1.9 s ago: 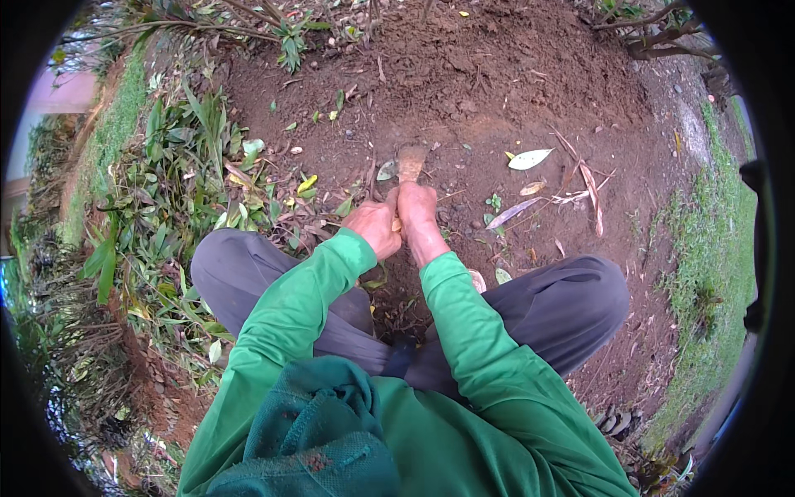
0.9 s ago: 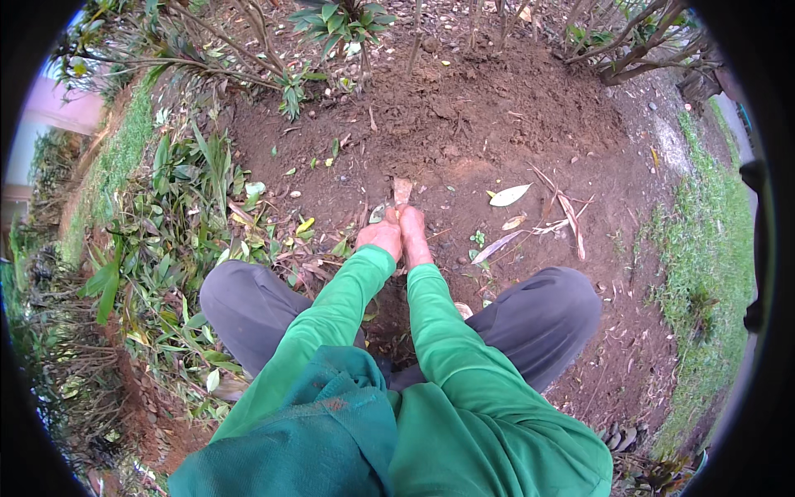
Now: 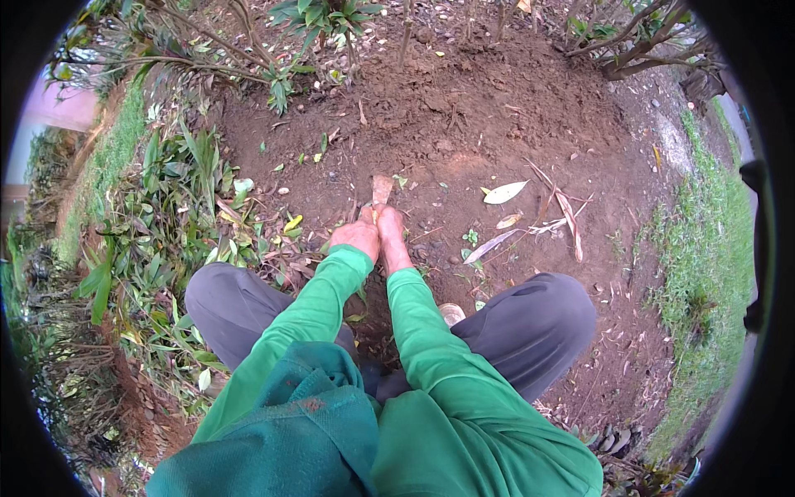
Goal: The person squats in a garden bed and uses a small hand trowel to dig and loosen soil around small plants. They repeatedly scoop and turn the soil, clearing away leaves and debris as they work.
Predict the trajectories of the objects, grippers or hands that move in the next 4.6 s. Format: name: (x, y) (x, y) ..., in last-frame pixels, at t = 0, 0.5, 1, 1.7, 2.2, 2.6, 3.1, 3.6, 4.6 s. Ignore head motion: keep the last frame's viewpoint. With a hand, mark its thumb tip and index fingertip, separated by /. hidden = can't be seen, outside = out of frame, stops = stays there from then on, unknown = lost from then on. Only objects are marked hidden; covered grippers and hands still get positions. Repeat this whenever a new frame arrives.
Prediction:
small hand trowel: (380, 195) (384, 183) (354, 207) (351, 203) (354, 195) (357, 191) (359, 193) (356, 189) (368, 211)
left hand: (374, 240)/(363, 230) (373, 231)/(365, 198) (348, 262)/(340, 247) (340, 263)/(335, 228) (348, 246)/(338, 213) (361, 235)/(347, 218) (357, 247)/(346, 212) (355, 241)/(343, 207) (356, 268)/(350, 255)
right hand: (377, 206)/(371, 211) (381, 194)/(380, 201) (354, 221)/(358, 227) (350, 213)/(349, 223) (354, 203)/(347, 211) (359, 197)/(352, 204) (360, 200)/(356, 208) (357, 196)/(357, 205) (364, 227)/(362, 233)

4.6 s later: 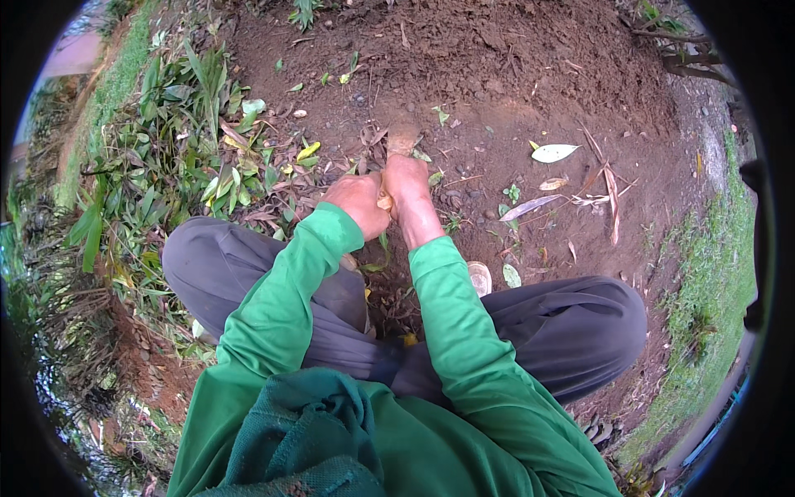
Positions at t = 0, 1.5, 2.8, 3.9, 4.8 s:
small hand trowel: (401, 145) (386, 118) (371, 122) (353, 105) (333, 129)
left hand: (381, 210)/(375, 194) (380, 180)/(369, 168) (359, 173)/(351, 151) (340, 164)/(329, 152) (302, 193)/(305, 153)
right hand: (393, 163)/(389, 169) (378, 135)/(382, 140) (364, 131)/(361, 137) (348, 119)/(348, 128) (324, 141)/(321, 151)

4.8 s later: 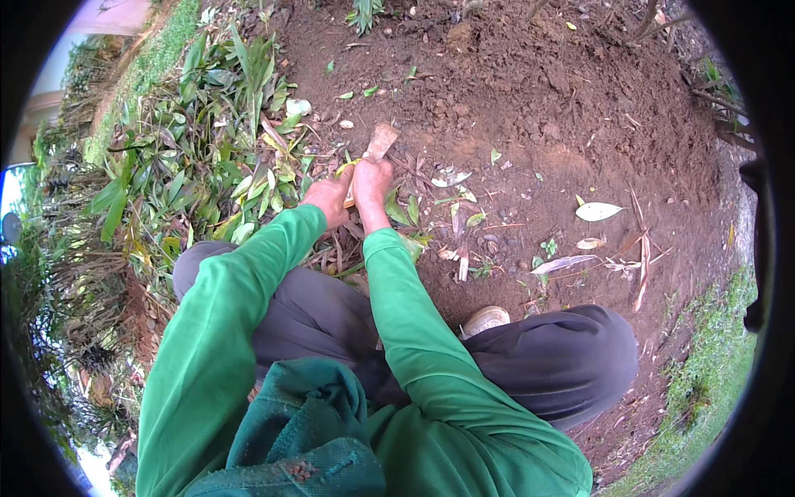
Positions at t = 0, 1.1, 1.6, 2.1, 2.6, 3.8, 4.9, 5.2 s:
small hand trowel: (379, 145) (395, 119) (374, 142) (377, 124) (380, 98) (381, 147) (386, 135) (390, 128)
left hand: (338, 208)/(346, 166) (366, 173)/(372, 139) (339, 204)/(336, 182) (368, 194)/(353, 167) (373, 157)/(365, 141) (351, 208)/(345, 193) (368, 200)/(364, 178) (383, 213)/(386, 194)
right hand: (367, 157)/(363, 166) (385, 129)/(384, 134) (362, 156)/(356, 162) (371, 138)/(373, 147) (374, 108)/(374, 114) (369, 160)/(363, 167) (380, 149)/(381, 154) (382, 149)/(386, 150)

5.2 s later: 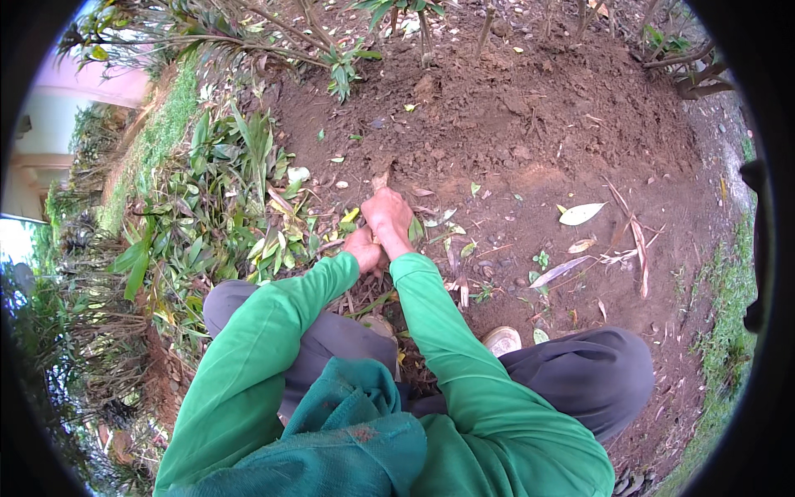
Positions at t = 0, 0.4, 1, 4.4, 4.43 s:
small hand trowel: (380, 183) (382, 171) (375, 160) (395, 215) (395, 213)
left hand: (384, 259)/(385, 243) (403, 222)/(404, 227) (407, 206)/(415, 204) (354, 287)/(355, 280) (357, 286)/(356, 278)
right hand: (376, 202)/(380, 203) (378, 198)/(381, 196) (384, 197)/(383, 193) (380, 230)/(375, 234) (382, 230)/(377, 233)

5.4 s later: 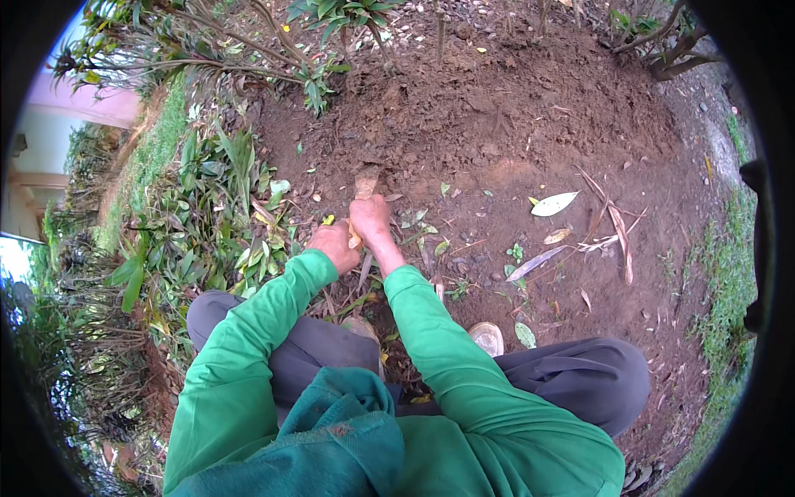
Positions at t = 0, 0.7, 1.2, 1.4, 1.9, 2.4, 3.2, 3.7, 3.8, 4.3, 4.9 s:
small hand trowel: (365, 188) (392, 209) (385, 187) (377, 148) (329, 215) (328, 211) (326, 205) (325, 182) (322, 162) (327, 224) (344, 201)
left hand: (348, 248)/(342, 232) (378, 278)/(372, 270) (390, 253)/(380, 241) (377, 221)/(369, 211) (317, 278)/(305, 272) (310, 267)/(308, 252) (315, 263)/(310, 249) (318, 230)/(312, 220) (311, 213)/(304, 203) (293, 283)/(293, 273) (332, 262)/(329, 251)
right hand: (354, 202)/(356, 206) (386, 227)/(384, 232) (380, 211)/(384, 211) (371, 176)/(374, 177) (321, 229)/(317, 234) (305, 193)/(303, 194) (320, 221)/(323, 228) (321, 191)/(325, 196) (317, 173)/(321, 178) (315, 238)/(314, 241) (337, 218)/(340, 225)

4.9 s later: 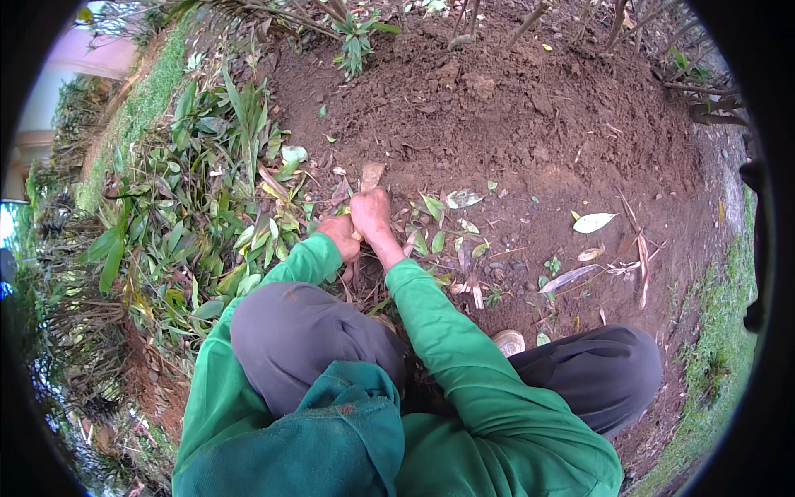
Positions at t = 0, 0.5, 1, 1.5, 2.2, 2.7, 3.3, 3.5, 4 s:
small hand trowel: (370, 180) (358, 112) (377, 184) (378, 171) (328, 185) (334, 158) (324, 97) (338, 133) (349, 169)
left hand: (352, 250)/(347, 235) (322, 199)/(319, 185) (331, 260)/(330, 249) (355, 233)/(347, 217) (314, 250)/(303, 239) (331, 234)/(325, 223) (307, 176)/(298, 165) (305, 213)/(300, 201) (323, 238)/(318, 230)
right hand: (359, 198)/(361, 205) (343, 135)/(342, 142) (357, 203)/(351, 208) (364, 188)/(363, 193) (318, 202)/(312, 205) (327, 177)/(332, 178) (315, 123)/(312, 130) (323, 152)/(321, 156) (338, 188)/(335, 188)

